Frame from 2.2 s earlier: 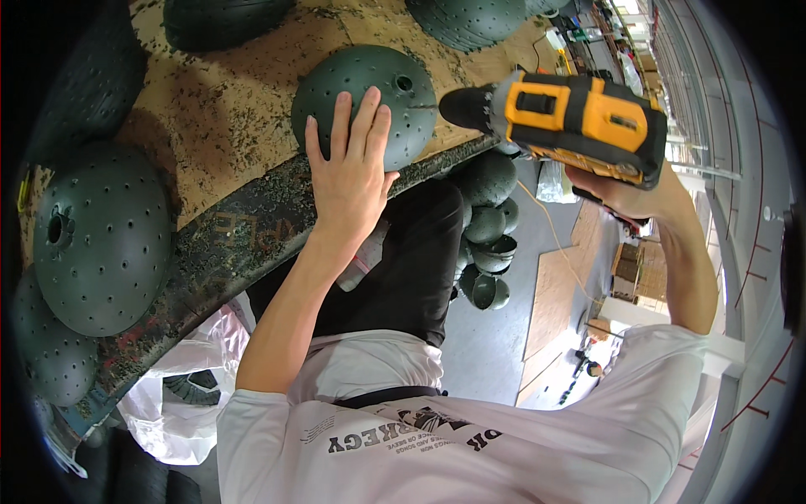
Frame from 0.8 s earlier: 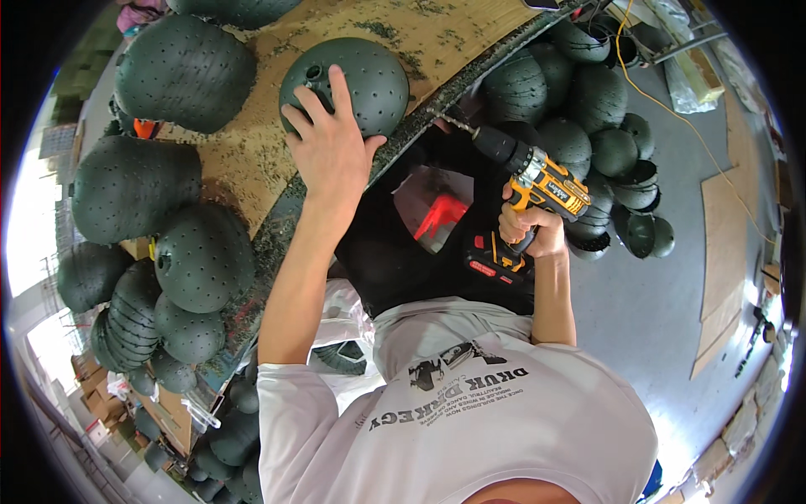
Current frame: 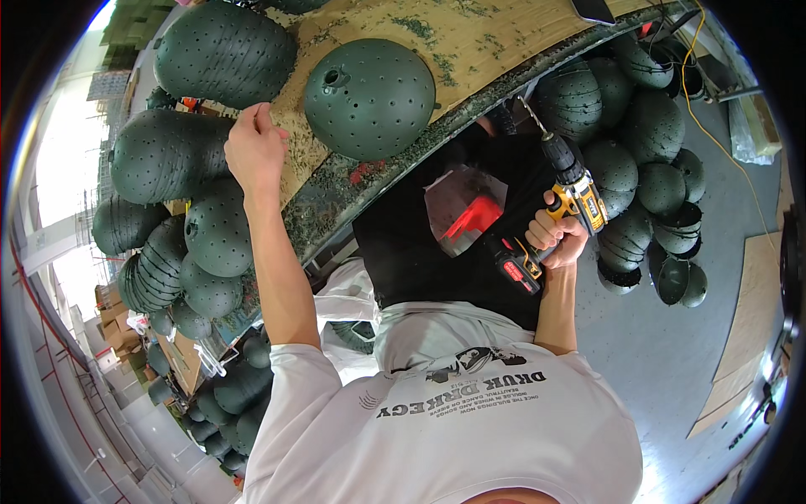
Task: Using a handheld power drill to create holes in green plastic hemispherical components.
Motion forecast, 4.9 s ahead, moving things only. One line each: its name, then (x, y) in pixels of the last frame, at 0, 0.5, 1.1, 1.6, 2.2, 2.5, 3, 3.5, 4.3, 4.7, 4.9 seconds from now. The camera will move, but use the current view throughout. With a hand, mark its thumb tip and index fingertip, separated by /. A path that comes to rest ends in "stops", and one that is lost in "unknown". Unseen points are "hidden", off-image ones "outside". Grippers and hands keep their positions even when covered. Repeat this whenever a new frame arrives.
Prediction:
yellow and black cordless drill: (570, 208) (570, 205) (571, 202) (572, 200) (572, 201) (571, 199) (541, 222) (501, 237) (500, 241) (492, 246) (492, 244)
left hand: (269, 118)/(260, 102) (289, 91)/(280, 100) (374, 141)/(314, 83) (336, 72)/(318, 71) (326, 80)/(327, 65) (329, 81)/(332, 64) (257, 67)/(249, 52) (352, 53)/(345, 42) (354, 53)/(334, 40) stops
right hand: (562, 225)/(550, 198) (560, 222)/(547, 197) (562, 224)/(550, 198) (561, 223)/(548, 196) (562, 222)/(547, 195) (564, 219)/(546, 196) (508, 246)/(501, 219) (471, 243)/(474, 229) (472, 247)/(472, 236) (469, 246)/(472, 231) (469, 244)/(470, 230)

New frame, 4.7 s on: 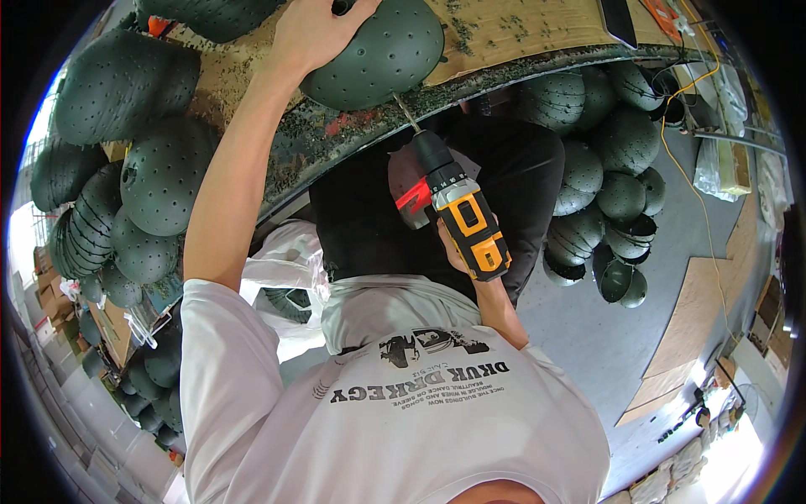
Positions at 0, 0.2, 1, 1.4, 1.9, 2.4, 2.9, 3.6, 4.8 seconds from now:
yellow and black cordless drill: (466, 224) (468, 223) (462, 214) (539, 259) (581, 150) (577, 110) (592, 110) (476, 59) (567, 207)
left hand: outside outside outside (395, 79)/(325, 17) (410, 94)/(317, 34) (413, 97)/(323, 36) (415, 96)/(328, 33) (408, 95)/(341, 26) (297, 38)/(293, 33)
right hand: (441, 221)/(448, 206) (441, 219)/(447, 205) (438, 212)/(445, 193) (509, 260)/(511, 241) (537, 184)/(526, 154) (538, 161)/(520, 123) (570, 171)/(544, 128) (509, 134)/(470, 40) (561, 225)/(556, 203)

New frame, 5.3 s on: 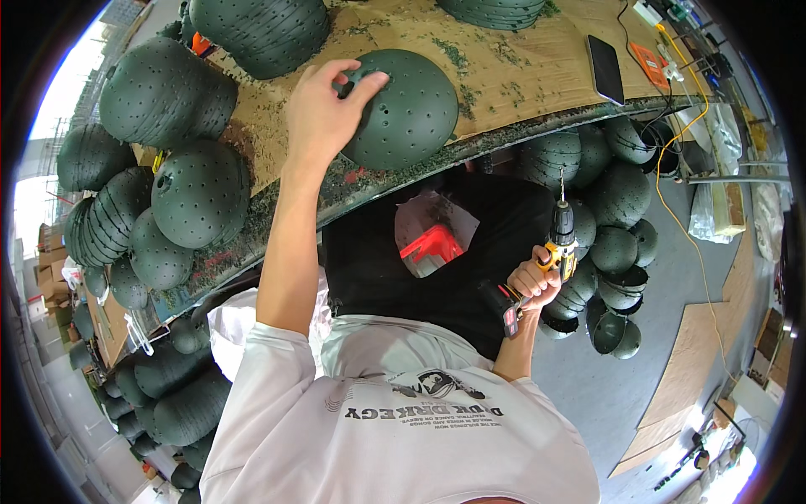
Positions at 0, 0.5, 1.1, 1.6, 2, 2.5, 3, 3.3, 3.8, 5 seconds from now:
yellow and black cordless drill: (558, 258) (559, 258) (559, 258) (558, 257) (557, 256) (556, 253) (568, 251) (598, 219) (588, 184) (552, 134)
left hand: (371, 75)/(352, 71) (375, 72)/(366, 55) (374, 84)/(380, 68) (336, 75)/(338, 67) (307, 74)/(299, 90) (403, 123)/(354, 61) (415, 138)/(360, 68) (414, 140)/(354, 68) (415, 139)/(352, 71) (414, 138)/(369, 71)
right hand: (551, 277)/(548, 259) (552, 278)/(549, 260) (552, 278)/(549, 260) (553, 278)/(549, 261) (552, 276)/(548, 259) (550, 274)/(545, 256) (552, 283)/(543, 255) (547, 251)/(541, 218) (548, 233)/(544, 200) (555, 188)/(515, 154)

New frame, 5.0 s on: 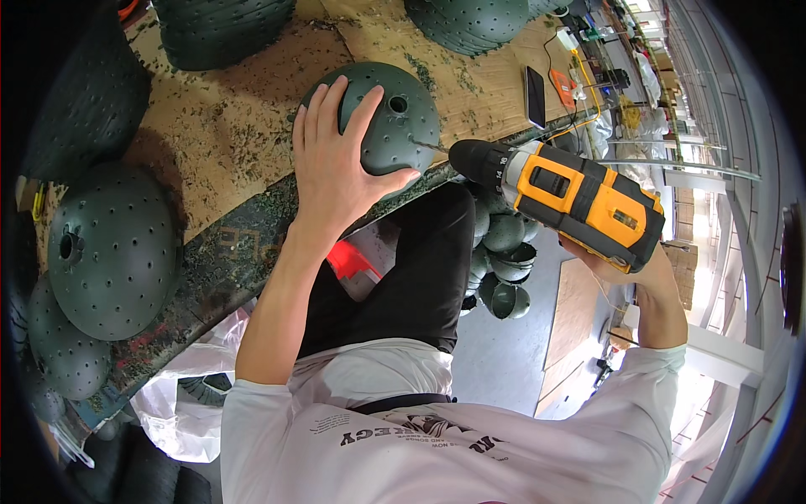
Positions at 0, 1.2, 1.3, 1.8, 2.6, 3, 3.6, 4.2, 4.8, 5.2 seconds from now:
yellow and black cordless drill: (577, 204) (499, 291) (488, 290) (482, 266) (484, 260) (484, 259) (489, 268) (432, 293) stops
left hand: (403, 167)/(383, 89) (407, 135)/(375, 82) (397, 132)/(370, 83) (279, 113)/(275, 107) (387, 105)/(378, 82) (379, 93)/(379, 74) (415, 93)/(395, 61) (416, 93)/(379, 46) (416, 93)/(385, 51) (416, 92)/(385, 52)
right hand: (567, 236)/(556, 218) (478, 315)/(466, 293) (469, 312)/(456, 291) (476, 283)/(470, 266) (479, 279)/(473, 262) (481, 278)/(475, 262) (475, 290)/(463, 266) (402, 298)/(404, 290) (393, 300)/(395, 291) (397, 298)/(402, 291)

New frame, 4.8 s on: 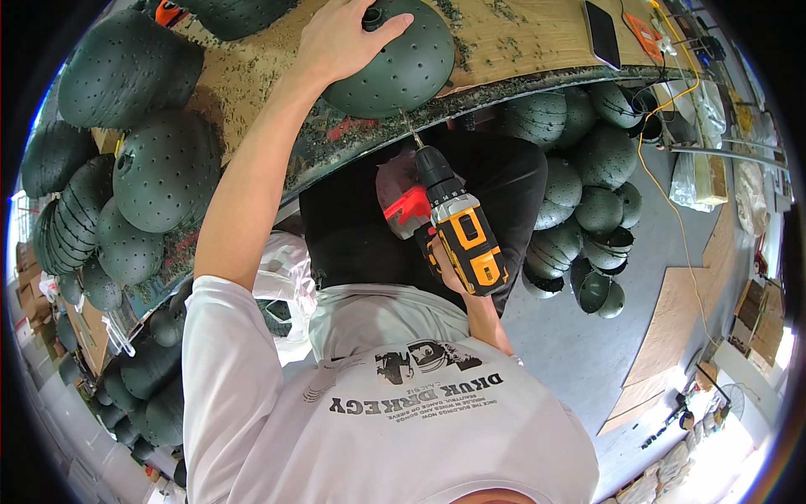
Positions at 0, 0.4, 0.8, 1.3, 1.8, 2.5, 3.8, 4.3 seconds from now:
yellow and black cordless drill: (466, 242) (464, 241) (462, 242) (446, 207) (473, 246) (546, 228) stops
green perforated plastic dome: (387, 58) (387, 58) (392, 54) (394, 59) (396, 59) (382, 55) (381, 6) (390, 18)
left hand: (407, 15)/outside (406, 15)/outside (410, 17)/outside (413, 24)/outside (408, 20)/outside (315, 127)/(337, 124) (373, 51)/(365, 48) (361, 51)/(368, 38)
right hand: (431, 246)/(432, 235) (431, 242)/(434, 233) (435, 235)/(440, 221) (423, 211)/(428, 195) (442, 245)/(446, 228) (535, 244)/(530, 218) stops

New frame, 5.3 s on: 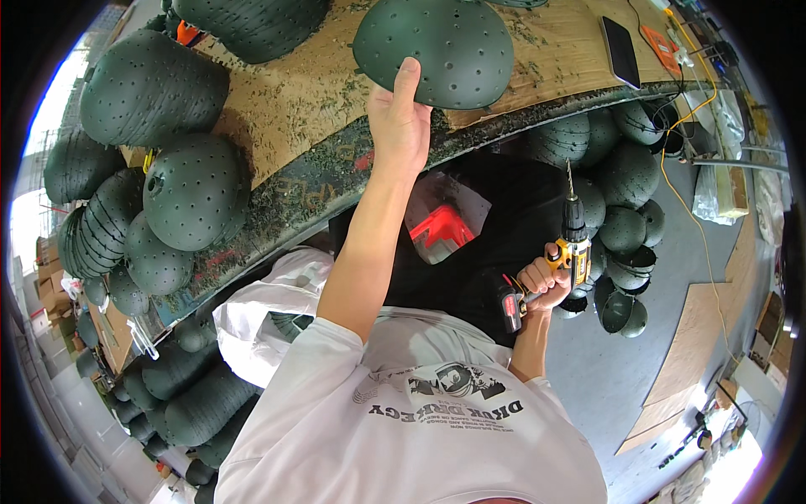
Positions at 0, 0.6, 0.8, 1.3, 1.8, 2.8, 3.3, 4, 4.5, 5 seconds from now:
yellow and black cordless drill: (572, 257) (572, 257) (573, 258) (573, 256) (570, 256) (560, 277) (528, 287) (516, 288) (509, 296) (507, 299)
green perforated plastic dome: (433, 50) (434, 49) (436, 50) (429, 53) (429, 49) (439, 59) (450, 69) (448, 73) (447, 73) (441, 72)
left hand: (405, 58)/(414, 50) (406, 67)/(420, 65) (412, 67)/(422, 66) (402, 85)/(391, 69) (418, 83)/(395, 65) (430, 104)/(410, 76) (446, 109)/(437, 89) (446, 112)/(431, 88) (450, 111)/(433, 87) (454, 115)/(435, 92)
right hand: (559, 274)/(554, 249) (559, 273)/(555, 250) (559, 274)/(555, 250) (559, 274)/(555, 248) (557, 273)/(553, 247) (519, 294)/(516, 261) (490, 284)/(498, 270) (483, 278)/(493, 259) (495, 278)/(508, 259) (510, 282)/(525, 253)

